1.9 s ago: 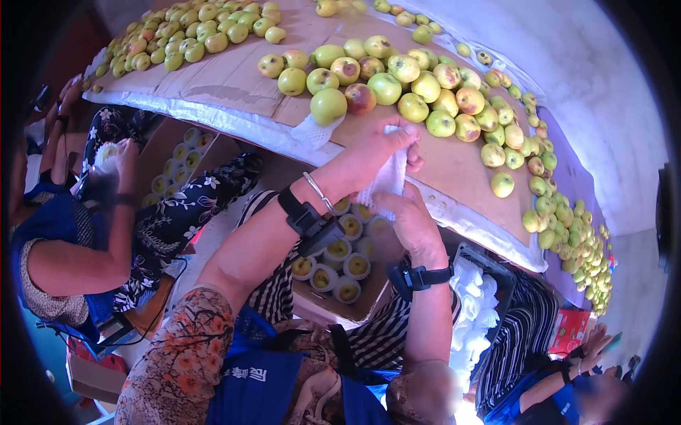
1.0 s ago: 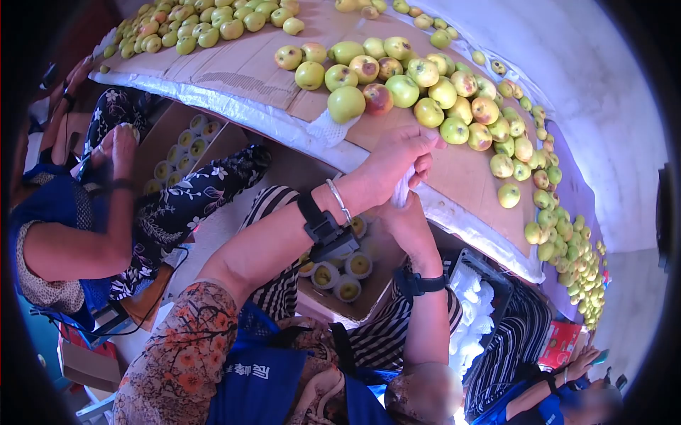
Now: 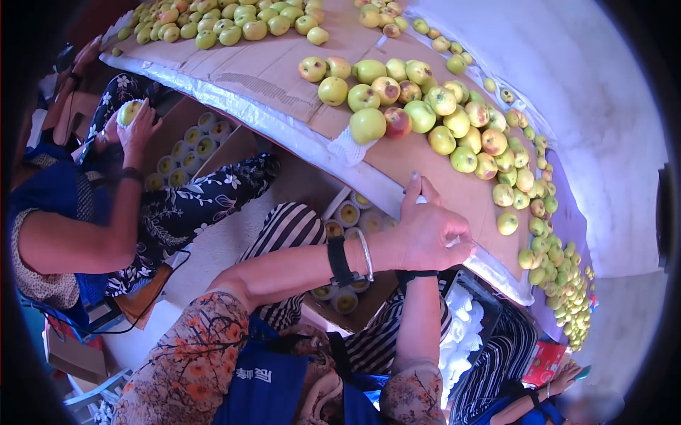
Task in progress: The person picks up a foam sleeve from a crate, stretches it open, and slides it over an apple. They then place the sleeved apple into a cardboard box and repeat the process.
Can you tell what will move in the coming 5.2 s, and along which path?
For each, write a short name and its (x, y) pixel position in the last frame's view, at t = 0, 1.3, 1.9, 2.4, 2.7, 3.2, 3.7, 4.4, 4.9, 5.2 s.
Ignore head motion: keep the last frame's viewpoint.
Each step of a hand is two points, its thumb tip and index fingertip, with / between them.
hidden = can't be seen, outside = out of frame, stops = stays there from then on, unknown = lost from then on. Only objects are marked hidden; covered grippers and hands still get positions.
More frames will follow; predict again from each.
white foam net sleeve: (436, 221) (419, 189) (431, 179) (431, 163) (429, 159) (442, 172) (449, 185) (438, 173) (432, 158) (435, 161)
yellow-green apple with red blush: (494, 141) (494, 141) (494, 141) (494, 141) (491, 138) (492, 170) (479, 181) (480, 196) (490, 205) (473, 201)
left hand: (468, 253)/(459, 249) (446, 148)/(448, 144) (442, 174)/(438, 170) (437, 155)/(434, 146) (435, 151)/(432, 143) (446, 159)/(449, 159) (457, 172)/(464, 168) (443, 166)/(442, 161) (433, 145)/(430, 138) (439, 151)/(437, 145)
right hand: (403, 201)/(414, 194) (425, 204)/(417, 199) (446, 197)/(438, 193) (491, 158)/(501, 154) (486, 149)/(496, 126) (514, 174)/(501, 163) (476, 199)/(486, 170) (482, 202)/(489, 186) (509, 219)/(492, 188) (500, 217)/(476, 183)

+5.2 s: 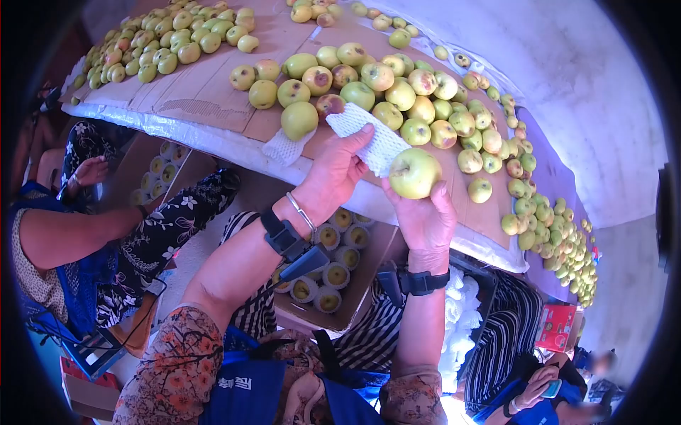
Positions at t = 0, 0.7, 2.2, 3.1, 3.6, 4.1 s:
white foam net sleeve: (369, 139) (407, 155) (392, 162) (412, 160) (420, 156) (403, 153)
yellow-green apple with red blush: (415, 173) (438, 170) (418, 163) (414, 175) (422, 173) (408, 169)
left hand: (369, 128)/(369, 122) (401, 171)/(393, 137) (393, 155)/(392, 146) (396, 162)/(395, 156) (401, 169)/(397, 164) (399, 165)/(384, 149)
right hand: (448, 184)/(419, 153) (468, 180)/(439, 155) (442, 172)/(419, 151) (387, 182)/(443, 151) (393, 179)/(456, 148) (392, 183)/(447, 139)

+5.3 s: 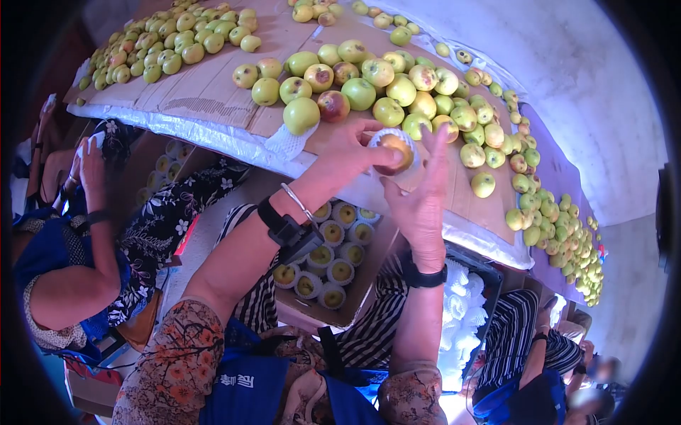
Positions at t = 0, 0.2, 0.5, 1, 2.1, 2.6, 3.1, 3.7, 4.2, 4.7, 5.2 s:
white foam net sleeve: (390, 137) (390, 163) (394, 168) (392, 156) (392, 166) (389, 171) (389, 172) (382, 177) (367, 156) (367, 150) (352, 134)
yellow-green apple with red blush: (392, 153) (390, 144) (394, 150) (389, 142) (385, 161) (384, 159) (389, 157) (380, 156) (364, 146) (364, 143) (345, 128)
left hand: (398, 154)/(388, 130) (391, 139)/(388, 126) (395, 147)/(392, 133) (392, 138)/(390, 134) (382, 139)/(390, 149) (385, 140)/(391, 143) (405, 176)/(396, 114) (401, 163)/(393, 142) (373, 122)/(362, 114) (379, 126)/(365, 117) (339, 94)/(341, 94)
right hand: (395, 176)/(443, 125) (417, 172)/(442, 148) (416, 170)/(416, 165) (404, 171)/(440, 140) (379, 188)/(411, 150) (370, 193)/(391, 161) (375, 194)/(383, 158) (369, 192)/(380, 161) (366, 193)/(371, 177) (363, 185)/(375, 178) (375, 178)/(378, 172)

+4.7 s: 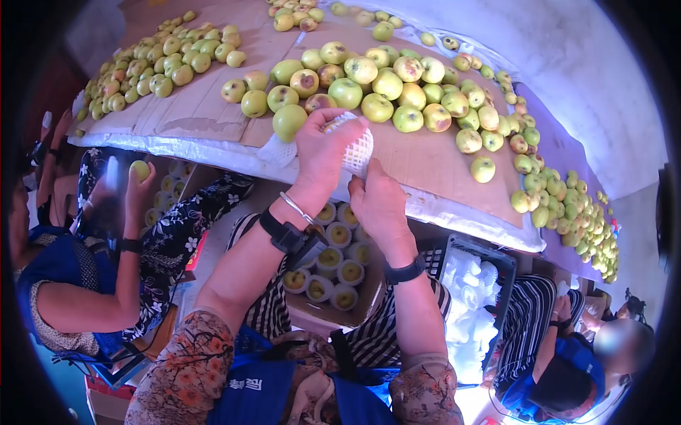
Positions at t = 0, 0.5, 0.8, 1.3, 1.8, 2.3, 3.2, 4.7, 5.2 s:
white foam net sleeve: (354, 148) (338, 134) (347, 137) (349, 137) (352, 140) (345, 135) (360, 141) (376, 149) (365, 147)
yellow-green apple with red blush: (350, 141) (330, 129) (338, 133) (342, 133) (343, 135) (339, 132) (357, 137) (377, 130) (365, 129)
left hand: (361, 122)/(348, 115) (319, 97)/(322, 96) (332, 102)/(331, 101) (335, 106)/(333, 108) (338, 109)/(334, 110) (341, 107)/(327, 109) (368, 127)/(356, 115) (343, 106)/(365, 109) (356, 114)/(371, 114)
right hand: (355, 183)/(368, 175) (365, 175)/(369, 169) (372, 159)/(370, 157) (358, 162)/(374, 156) (350, 157)/(363, 152) (360, 157)/(367, 138) (390, 148)/(383, 127) (405, 148)/(404, 139) (392, 151)/(398, 134)

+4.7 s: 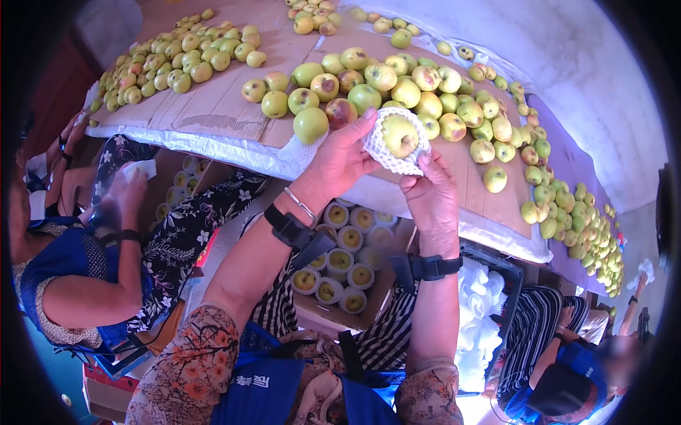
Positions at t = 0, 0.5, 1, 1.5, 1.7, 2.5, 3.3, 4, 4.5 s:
white foam net sleeve: (396, 155) (386, 153) (392, 155) (398, 162) (395, 163) (400, 156) (380, 156) (339, 250) (332, 259)
yellow-green apple with red blush: (398, 137) (386, 135) (393, 138) (399, 144) (395, 143) (401, 156) (386, 165) (344, 248) (336, 259)
left hand: (366, 112)/(386, 116) (379, 120)/(392, 121) (388, 123)/(398, 122) (407, 150)/(409, 131) (402, 145)/(408, 135) (415, 160)/(414, 139) (394, 168)/(372, 129) (356, 134)/(354, 102) (353, 129)/(349, 104)
right hand: (424, 156)/(423, 147) (412, 158)/(417, 142) (383, 167)/(434, 125) (378, 172)/(431, 130) (372, 173)/(424, 131) (383, 175)/(443, 129) (360, 190)/(399, 133) (335, 263)/(353, 234) (328, 271)/(346, 245)

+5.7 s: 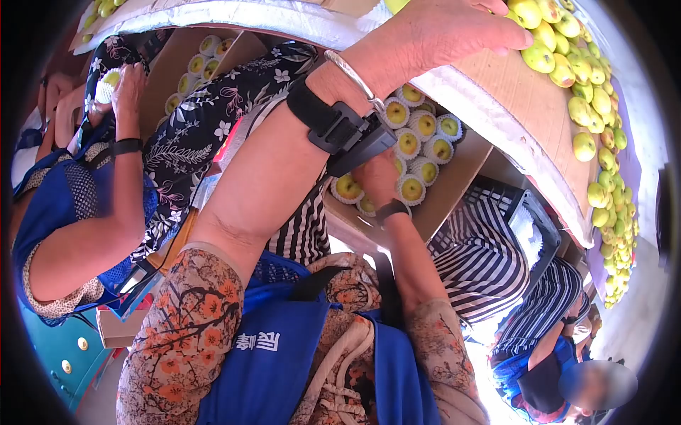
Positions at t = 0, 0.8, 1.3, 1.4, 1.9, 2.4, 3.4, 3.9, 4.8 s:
white foam net sleeve: hidden hidden hidden hidden hidden hidden (498, 329) (495, 325) (492, 317)
left hand: (523, 38)/(511, 41) (525, 42)/(512, 31) (548, 83)/(548, 77) (555, 115)/(548, 116) (539, 290)/(539, 274) (516, 271)/(524, 262) (508, 275)/(515, 262) (499, 323)/(502, 313) (510, 315)/(510, 308)
right hand: (355, 170)/(372, 141) (351, 168)/(383, 141) (417, 194)/(433, 181) (468, 260)/(480, 243) (465, 305)/(466, 299) (513, 271)/(515, 269) (493, 327)/(498, 331) (495, 330)/(499, 320) (501, 322)/(508, 322)

